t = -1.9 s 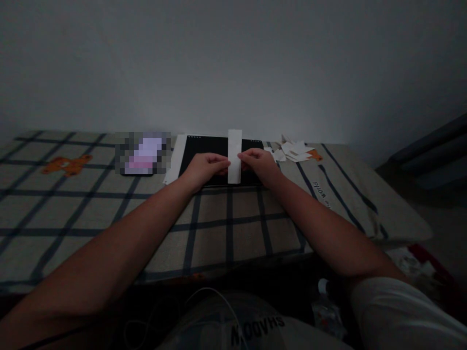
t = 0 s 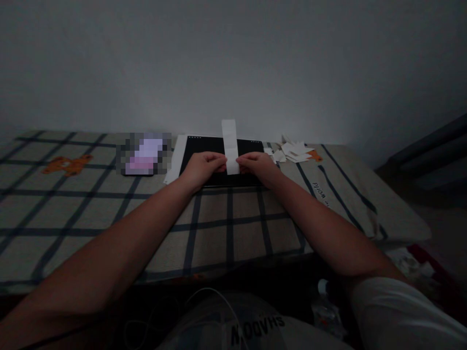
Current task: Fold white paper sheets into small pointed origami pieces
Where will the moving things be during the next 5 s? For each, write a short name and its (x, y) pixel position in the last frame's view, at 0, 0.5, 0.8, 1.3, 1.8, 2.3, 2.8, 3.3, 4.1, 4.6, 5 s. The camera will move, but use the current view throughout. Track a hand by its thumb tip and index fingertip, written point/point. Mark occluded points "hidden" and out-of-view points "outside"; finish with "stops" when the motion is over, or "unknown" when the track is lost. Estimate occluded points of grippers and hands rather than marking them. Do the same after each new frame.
white paper sheet: (231, 147) (231, 146) (229, 143) (225, 139) (235, 151) (234, 157) (231, 160) (231, 166) (232, 173) (232, 177) (234, 179)

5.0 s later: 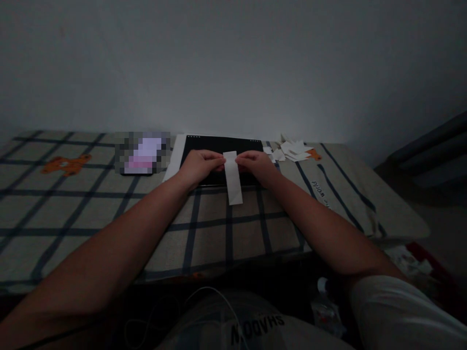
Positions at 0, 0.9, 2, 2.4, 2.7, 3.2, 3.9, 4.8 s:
white paper sheet: (233, 178) (233, 181) (231, 166) (229, 158) (232, 156) (231, 148) (233, 144) (229, 139)

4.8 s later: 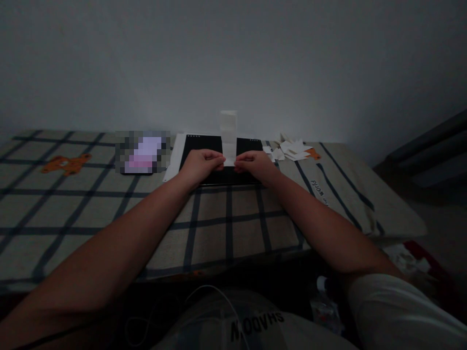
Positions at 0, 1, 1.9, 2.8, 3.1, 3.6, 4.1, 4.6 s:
white paper sheet: (229, 138) (232, 155) (231, 156) (229, 157) (230, 164) (229, 167) (228, 167) (239, 148)
left hand: (227, 159)/(224, 159) (231, 161)/(227, 160) (233, 165)/(231, 157) (226, 161)/(214, 142) (228, 172)/(229, 158) (229, 177)/(230, 162) (224, 173)/(227, 165) (226, 159)/(226, 157)
right hand: (232, 165)/(234, 163) (234, 159)/(236, 161) (232, 160)/(232, 162) (236, 159)/(240, 164) (236, 165)/(241, 168) (234, 174)/(230, 167) (237, 187)/(230, 174) (250, 141)/(247, 148)

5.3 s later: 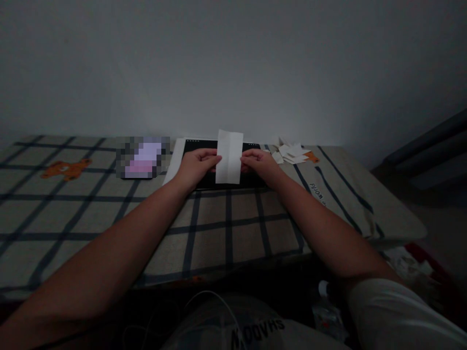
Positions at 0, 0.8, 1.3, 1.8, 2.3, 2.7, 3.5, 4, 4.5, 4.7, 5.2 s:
white paper sheet: (230, 157) (232, 167) (231, 171) (230, 174) (230, 167) (230, 173) (224, 167) (223, 166) (224, 170) stops
left hand: (223, 157)/(221, 154) (219, 158)/(222, 158) (226, 162)/(224, 157) (229, 163)/(226, 164) (227, 159)/(223, 161) (228, 162)/(225, 164) (221, 158)/(219, 160) (218, 158)/(216, 159) (223, 160)/(221, 162) (223, 160)/(222, 161) (224, 165)/(226, 160)
right hand: (237, 160)/(240, 159) (241, 158)/(240, 159) (237, 162)/(237, 157) (235, 163)/(236, 164) (237, 161)/(237, 161) (235, 164)/(235, 164) (237, 169)/(233, 163) (236, 169)/(233, 165) (235, 174)/(232, 173) stops

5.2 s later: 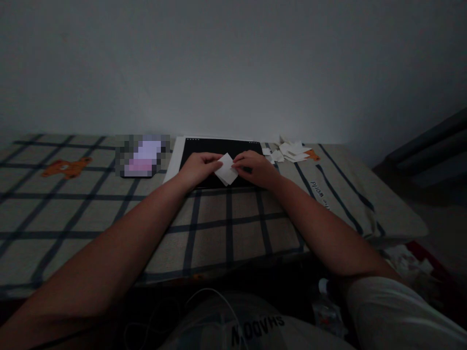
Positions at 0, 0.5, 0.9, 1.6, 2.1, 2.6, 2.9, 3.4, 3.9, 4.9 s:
white paper sheet: (227, 170) (228, 171) (230, 172) (231, 172) (230, 175) (230, 176) (231, 176) (229, 176) stops
left hand: (224, 164)/(227, 158) (224, 168)/(229, 160) (227, 167)/(230, 161) (226, 168)/(229, 162) (228, 167)/(230, 163) (228, 169)/(231, 165) (229, 169)/(230, 165) (228, 167)/(227, 167) (228, 168)/(226, 168) (230, 170)/(227, 175)
right hand: (236, 170)/(231, 171) (238, 166)/(235, 168) (239, 159)/(240, 161) (240, 160)/(241, 161) (236, 163)/(237, 165) (237, 162)/(237, 164) (237, 163)/(236, 163) (236, 164)/(235, 164) (236, 165)/(236, 166) (231, 170)/(231, 166)

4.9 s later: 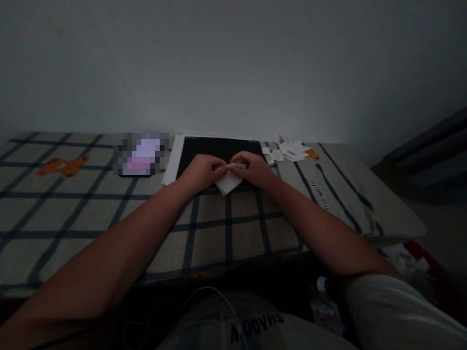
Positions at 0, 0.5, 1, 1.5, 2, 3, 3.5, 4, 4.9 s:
white paper sheet: (229, 179) (230, 178) (234, 174) (225, 155) (237, 158) (234, 161) stops
left hand: (230, 169)/(226, 175) (229, 168)/(227, 174) (226, 169)/(225, 172) (217, 157)/(219, 159) (221, 164)/(221, 167) (234, 194)/(235, 172) (232, 196)/(236, 171) stops
right hand: (231, 169)/(231, 165) (237, 171)/(229, 165) (239, 165)/(232, 158) (234, 155)/(239, 153) (245, 155)/(244, 156) (245, 161)/(242, 164) (247, 165)/(241, 164) (244, 160)/(243, 165) (247, 169)/(243, 171)

